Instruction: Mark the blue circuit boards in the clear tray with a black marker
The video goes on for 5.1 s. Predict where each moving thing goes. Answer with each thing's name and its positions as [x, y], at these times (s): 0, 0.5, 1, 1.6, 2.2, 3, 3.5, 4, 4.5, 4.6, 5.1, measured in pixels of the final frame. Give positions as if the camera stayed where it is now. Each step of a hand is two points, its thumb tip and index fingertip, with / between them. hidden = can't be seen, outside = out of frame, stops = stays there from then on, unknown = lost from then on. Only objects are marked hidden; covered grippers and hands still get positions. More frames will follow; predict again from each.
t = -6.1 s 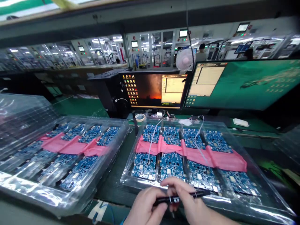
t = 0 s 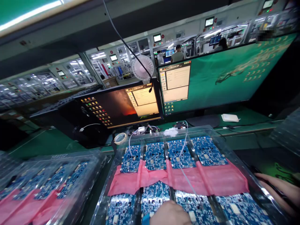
black marker cap: hidden hidden hidden hidden [185, 224] outside outside outside [193, 221] stops
white programming cable: [180, 156] [180, 156] [180, 156] [180, 156] [180, 156] [180, 156] [180, 156] [180, 156] [179, 142] [176, 140] [176, 141]
left hand: outside [196, 224]/[191, 220] outside outside outside/[187, 219] outside outside/[187, 224] outside/[188, 222] stops

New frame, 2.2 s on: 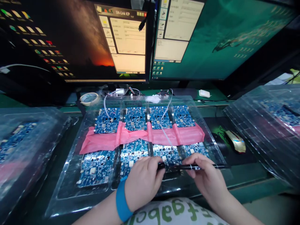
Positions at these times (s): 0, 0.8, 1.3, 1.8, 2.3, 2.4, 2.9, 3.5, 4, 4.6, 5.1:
black marker: [197, 167] [191, 181] [178, 175] [182, 174] [179, 168] [179, 168] [180, 167] [179, 166] [178, 167] [174, 164] [175, 160]
black marker cap: [161, 166] [169, 180] [166, 171] [165, 165] [164, 163] [163, 163] [164, 163] [163, 163] [162, 163] [161, 162] [158, 156]
white programming cable: [161, 121] [161, 121] [161, 121] [160, 120] [162, 107] [159, 106] [157, 108] [156, 109] stops
gold computer mouse: [236, 141] [236, 141] [236, 141] [236, 141] [236, 141] [236, 141] [236, 141] [236, 141] [233, 140] [229, 138] [241, 139]
left hand: [162, 169]/[163, 162] [169, 185]/[176, 180] [165, 175]/[160, 165] [165, 169]/[160, 164] [165, 169]/[160, 163] [165, 169]/[159, 163] [166, 169]/[160, 163] [165, 169]/[159, 163] [165, 170]/[159, 164] [162, 170]/[156, 162] [159, 162]/[158, 158]
right hand: [195, 160]/[188, 166] [181, 171]/[166, 165] [173, 152]/[173, 152] [173, 150]/[172, 154] [172, 121]/[174, 125] [169, 115]/[171, 119] [165, 115]/[167, 118] [163, 117]/[165, 120] [208, 118]/[208, 118] [224, 137]/[223, 137] [186, 144]/[180, 134]

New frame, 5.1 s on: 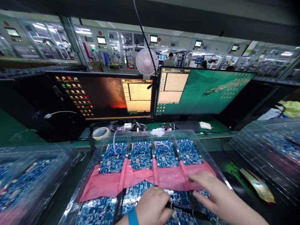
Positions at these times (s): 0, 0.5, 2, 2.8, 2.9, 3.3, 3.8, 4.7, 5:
black marker: [190, 212] [189, 215] [187, 210] [171, 195] [168, 193] [157, 183] [123, 161] [142, 165] [141, 169]
black marker cap: [169, 205] [170, 206] [168, 203] [140, 190] [136, 188] [120, 181] [120, 178] [120, 174] [124, 179]
gold computer mouse: [258, 186] [256, 181] hidden [253, 182] stops
left hand: [171, 215]/[169, 208] [171, 215]/[168, 208] [167, 211]/[167, 205] outside/[164, 223] outside [124, 188]/[123, 187] [117, 184]/[120, 182] [120, 176]/[121, 171] [124, 183]/[126, 177]
right hand: [199, 189]/[191, 175] [248, 178]/[246, 174] unknown

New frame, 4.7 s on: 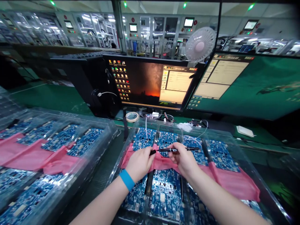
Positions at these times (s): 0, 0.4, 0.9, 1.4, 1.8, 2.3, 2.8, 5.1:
black marker: [177, 150] [174, 154] [194, 187] [233, 200] [247, 204] [248, 205] [245, 205] [227, 213]
black marker cap: [153, 153] [158, 157] [169, 173] [207, 179] [212, 177] [215, 178] [211, 177] [206, 203]
white programming cable: [146, 126] [146, 126] [146, 126] [147, 124] [146, 120] [165, 122] [166, 123] [167, 126]
left hand: [154, 154]/[153, 150] [158, 161]/[158, 157] [168, 174]/[169, 171] [149, 138]/[146, 142] [147, 134]/[146, 137] [172, 139]/[170, 143] [173, 140]/[170, 144] [212, 214]/[200, 198]
right hand: [174, 143]/[168, 149] [166, 148]/[162, 151] [181, 180]/[169, 165] [228, 191]/[211, 183] [233, 192]/[220, 183] [233, 192]/[218, 183] [227, 190]/[214, 182] unknown

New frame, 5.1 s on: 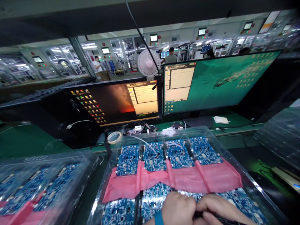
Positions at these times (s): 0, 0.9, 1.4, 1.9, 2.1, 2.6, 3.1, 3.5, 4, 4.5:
black marker: [218, 219] [196, 160] [208, 160] [202, 166] [198, 169] [198, 170] [193, 172] [193, 172] [194, 176] [194, 175]
black marker cap: [198, 214] [185, 178] [185, 173] [182, 170] [184, 175] [183, 177] [180, 175] stops
white programming cable: [175, 144] [175, 144] [175, 144] [175, 144] [175, 144] [175, 144] [175, 143] [176, 145] [196, 141] [201, 146]
left hand: outside/[192, 211] [184, 182]/[183, 178] [185, 176]/[185, 174] [182, 174]/[184, 171] [185, 178]/[187, 176] [185, 181]/[186, 178] [179, 178]/[180, 173] [179, 176]/[180, 171] [179, 178]/[180, 173] [179, 178]/[180, 174]

